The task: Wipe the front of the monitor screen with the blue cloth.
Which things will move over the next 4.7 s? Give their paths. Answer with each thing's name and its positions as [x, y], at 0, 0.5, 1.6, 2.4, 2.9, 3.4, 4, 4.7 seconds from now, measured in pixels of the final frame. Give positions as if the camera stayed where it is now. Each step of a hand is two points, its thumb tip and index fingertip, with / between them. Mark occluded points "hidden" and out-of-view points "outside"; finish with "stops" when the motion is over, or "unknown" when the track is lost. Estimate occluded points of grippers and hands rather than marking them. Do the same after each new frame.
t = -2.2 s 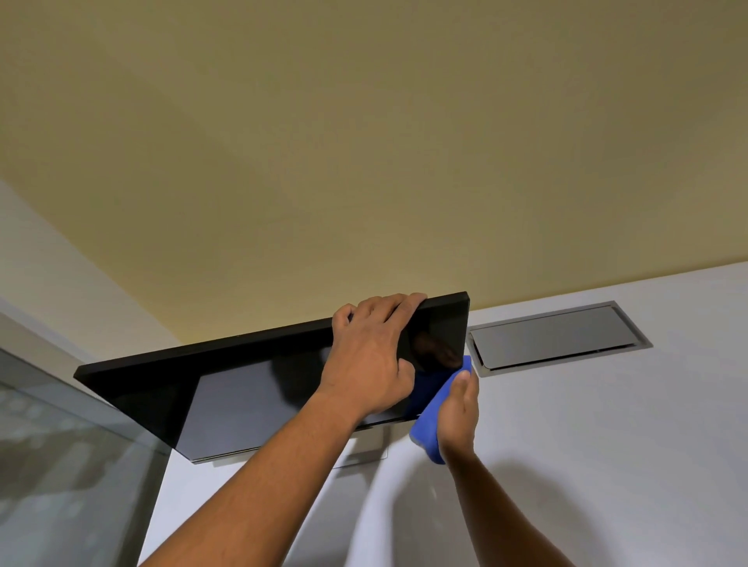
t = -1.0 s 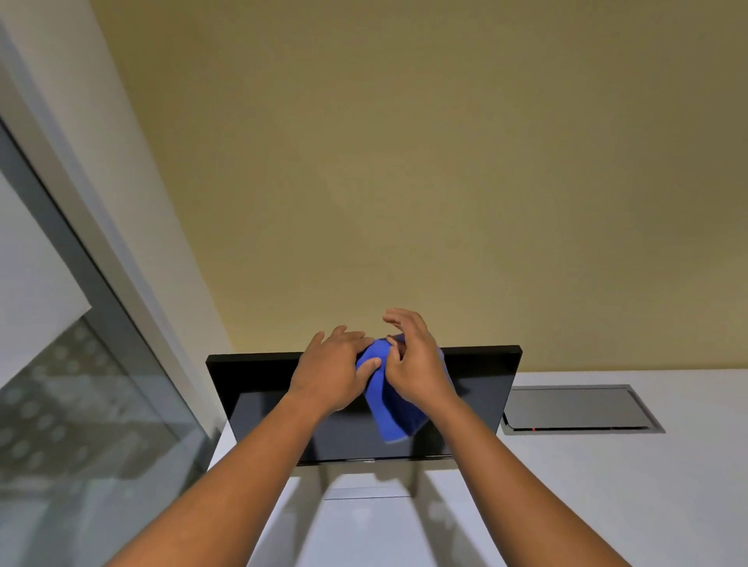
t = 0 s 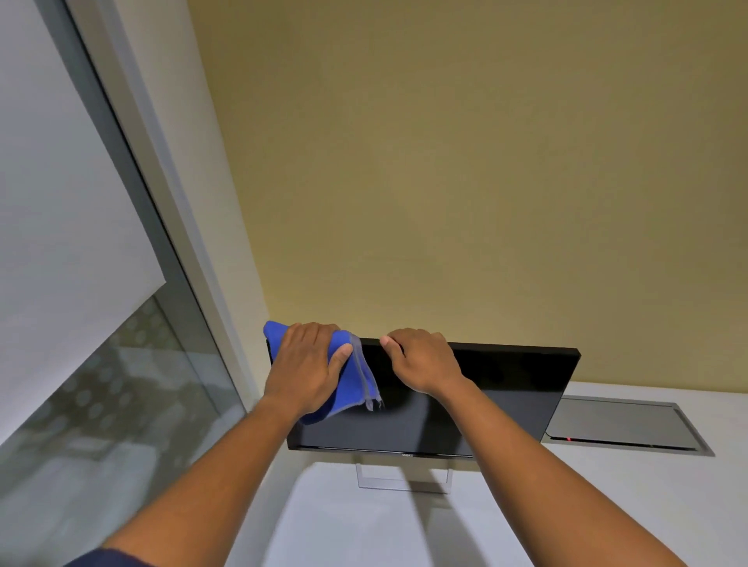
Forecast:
blue cloth: [333, 372] [320, 377] [316, 427] [313, 443] [290, 373] [290, 371] [293, 376] [299, 424]
left hand: [346, 343]/[335, 334] [339, 343]/[337, 336] [280, 411]/[278, 405] [277, 427]/[295, 424] [259, 342]/[281, 336] [265, 344]/[272, 350] [258, 345]/[282, 344] [275, 382]/[292, 390]

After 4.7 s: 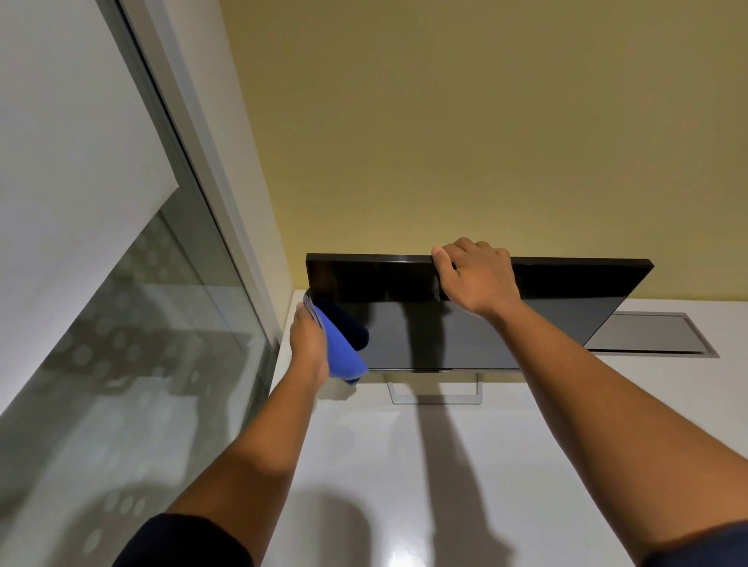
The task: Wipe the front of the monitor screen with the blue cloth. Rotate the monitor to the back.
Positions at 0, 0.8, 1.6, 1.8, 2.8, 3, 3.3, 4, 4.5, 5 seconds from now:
blue cloth: [338, 345] [314, 279] [383, 279] [419, 291] [517, 274] [586, 305] [637, 368] [612, 435] [597, 452] [600, 463]
black Dell monitor: [462, 317] [450, 318] stops
left hand: [309, 304]/[325, 312] [369, 237]/[373, 260] [453, 241]/[457, 224] [425, 232]/[441, 207] [511, 253]/[487, 225] [576, 283]/[557, 289] [644, 340]/[631, 330] [594, 416]/[594, 403] [576, 442]/[560, 432] [558, 412]/[551, 396]
right hand: [440, 248]/[442, 263] [445, 246]/[441, 259] [461, 243]/[454, 227] [451, 249]/[463, 246] [548, 244]/[557, 229] [638, 263]/[656, 246] [694, 338]/[672, 327] [652, 426]/[658, 419] [630, 434]/[634, 425] [596, 407]/[597, 405]

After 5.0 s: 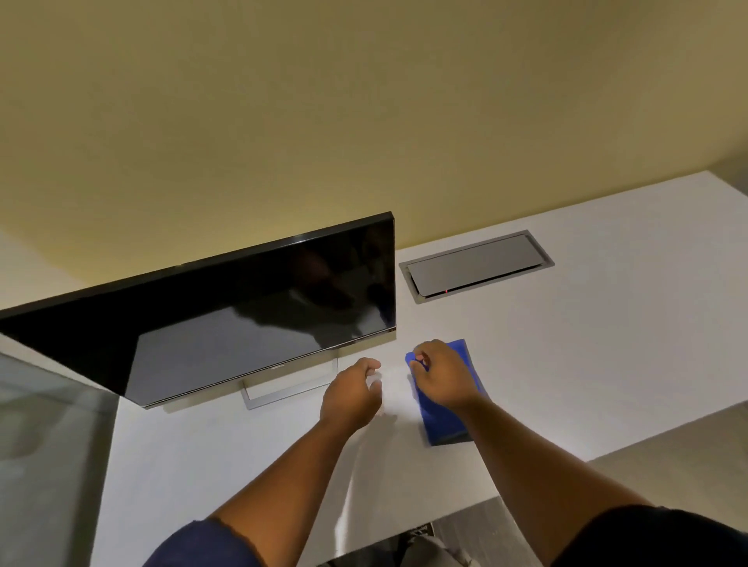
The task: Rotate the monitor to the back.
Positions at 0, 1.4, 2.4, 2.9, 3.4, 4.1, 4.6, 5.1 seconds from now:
black Dell monitor: [234, 316] [247, 315] [266, 350] [266, 358] [268, 365] [257, 375] [255, 372] [219, 374]
left hand: [378, 378]/[376, 362] [165, 299]/[112, 275] [183, 282]/[122, 252] [160, 278]/[121, 260] [202, 291]/[130, 268] [216, 320]/[162, 275] [219, 347]/[171, 279] [183, 352]/[190, 284]
right hand: [412, 361]/[415, 359] [258, 255]/[276, 243] [229, 317]/[251, 308] [220, 336]/[246, 328] [232, 338]/[247, 331] [228, 274]/[185, 255] [209, 271]/[159, 280] [188, 268]/[181, 269]

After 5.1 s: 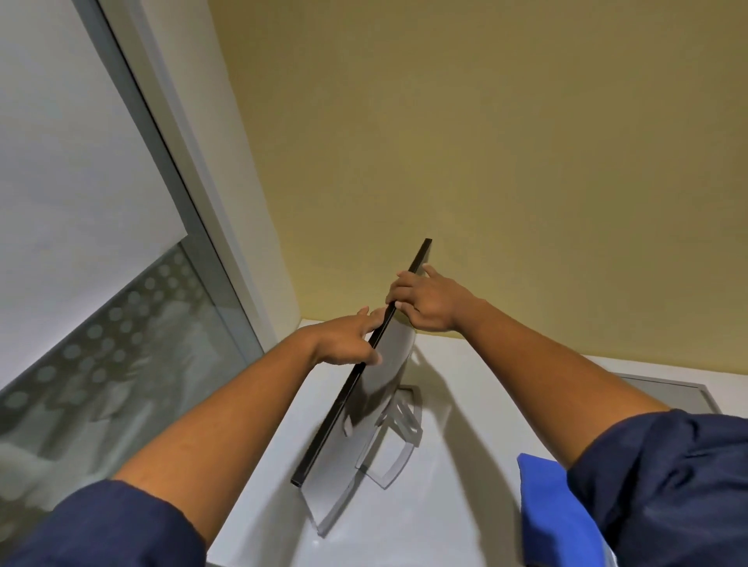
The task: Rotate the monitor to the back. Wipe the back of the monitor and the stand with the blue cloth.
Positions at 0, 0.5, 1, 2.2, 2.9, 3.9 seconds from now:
blue cloth: [559, 514] [559, 514] [559, 514] [559, 514] [559, 508] [507, 476]
black Dell monitor: [366, 388] [381, 366] [398, 357] [394, 348] stops
left hand: [376, 358]/[392, 312] [358, 337]/[364, 312] [363, 317]/[377, 302] [433, 373]/[447, 346] [528, 515]/[523, 506] [502, 476]/[505, 481]
right hand: [398, 302]/[388, 300] [438, 307]/[413, 298] [453, 321]/[434, 304] [502, 398]/[507, 373] [555, 521]/[565, 499] [516, 486]/[522, 493]

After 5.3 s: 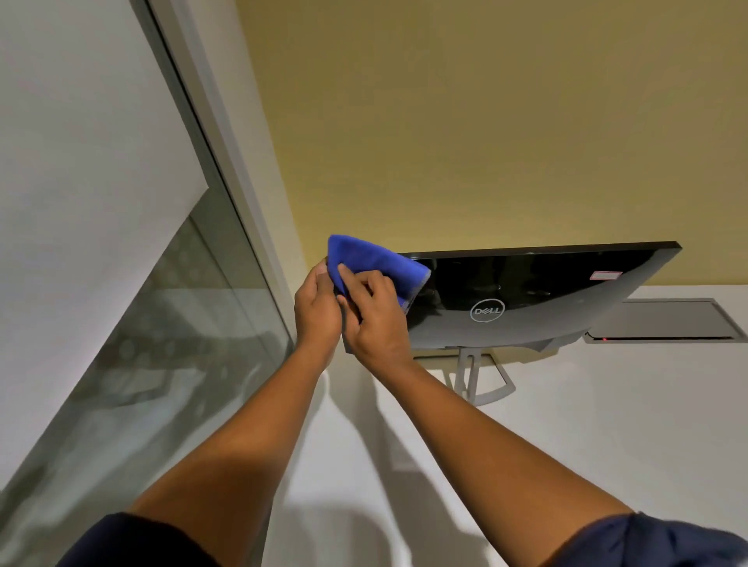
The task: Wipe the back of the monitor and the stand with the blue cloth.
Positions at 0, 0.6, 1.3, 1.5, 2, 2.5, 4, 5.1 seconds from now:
blue cloth: [376, 272] [437, 275] [439, 263] [380, 270] [487, 301] [379, 297] [374, 339] [469, 307]
black Dell monitor: [485, 302] [486, 301] [487, 301] [486, 299] [482, 304] [487, 302] [493, 286] [484, 299]
left hand: [324, 275]/[345, 271] [330, 250]/[341, 282] [329, 258]/[335, 263] [333, 255]/[340, 268] [329, 257]/[335, 261] [329, 253]/[328, 292] [335, 320]/[352, 334] [322, 276]/[338, 276]
right hand: [344, 296]/[344, 265] [407, 286]/[408, 268] [395, 275]/[412, 236] [352, 292]/[344, 247] [466, 296]/[473, 289] [357, 327]/[345, 310] [356, 361]/[348, 353] [449, 315]/[449, 302]

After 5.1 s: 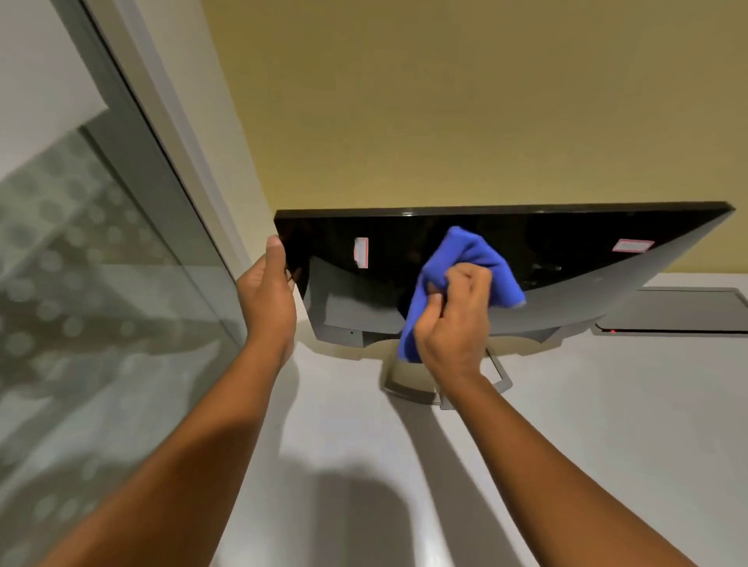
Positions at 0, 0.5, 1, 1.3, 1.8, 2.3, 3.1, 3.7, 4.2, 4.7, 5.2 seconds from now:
blue cloth: [459, 281] [427, 229] [339, 218] [464, 219] [521, 215] [615, 232] [563, 241] [530, 231] [617, 201] [604, 205] [593, 212]
black Dell monitor: [479, 278] [490, 276] [489, 271] [485, 276] [479, 274] [490, 274] [497, 274] stops
left hand: [274, 240]/[297, 243] [277, 221]/[302, 199] [280, 225]/[301, 224] [289, 201]/[308, 195] [427, 210]/[432, 197] [429, 219]/[430, 201] [458, 232]/[461, 193] [456, 240]/[469, 199] [454, 237]/[459, 188] stops
right hand: [435, 293]/[435, 277] [398, 260]/[397, 230] [310, 242]/[296, 201] [440, 253]/[426, 205] [472, 237]/[475, 206] [601, 224]/[587, 204] [546, 224]/[547, 209] [485, 209]/[504, 225] [570, 226]/[573, 226] [563, 241]/[561, 227] [549, 257]/[549, 224]

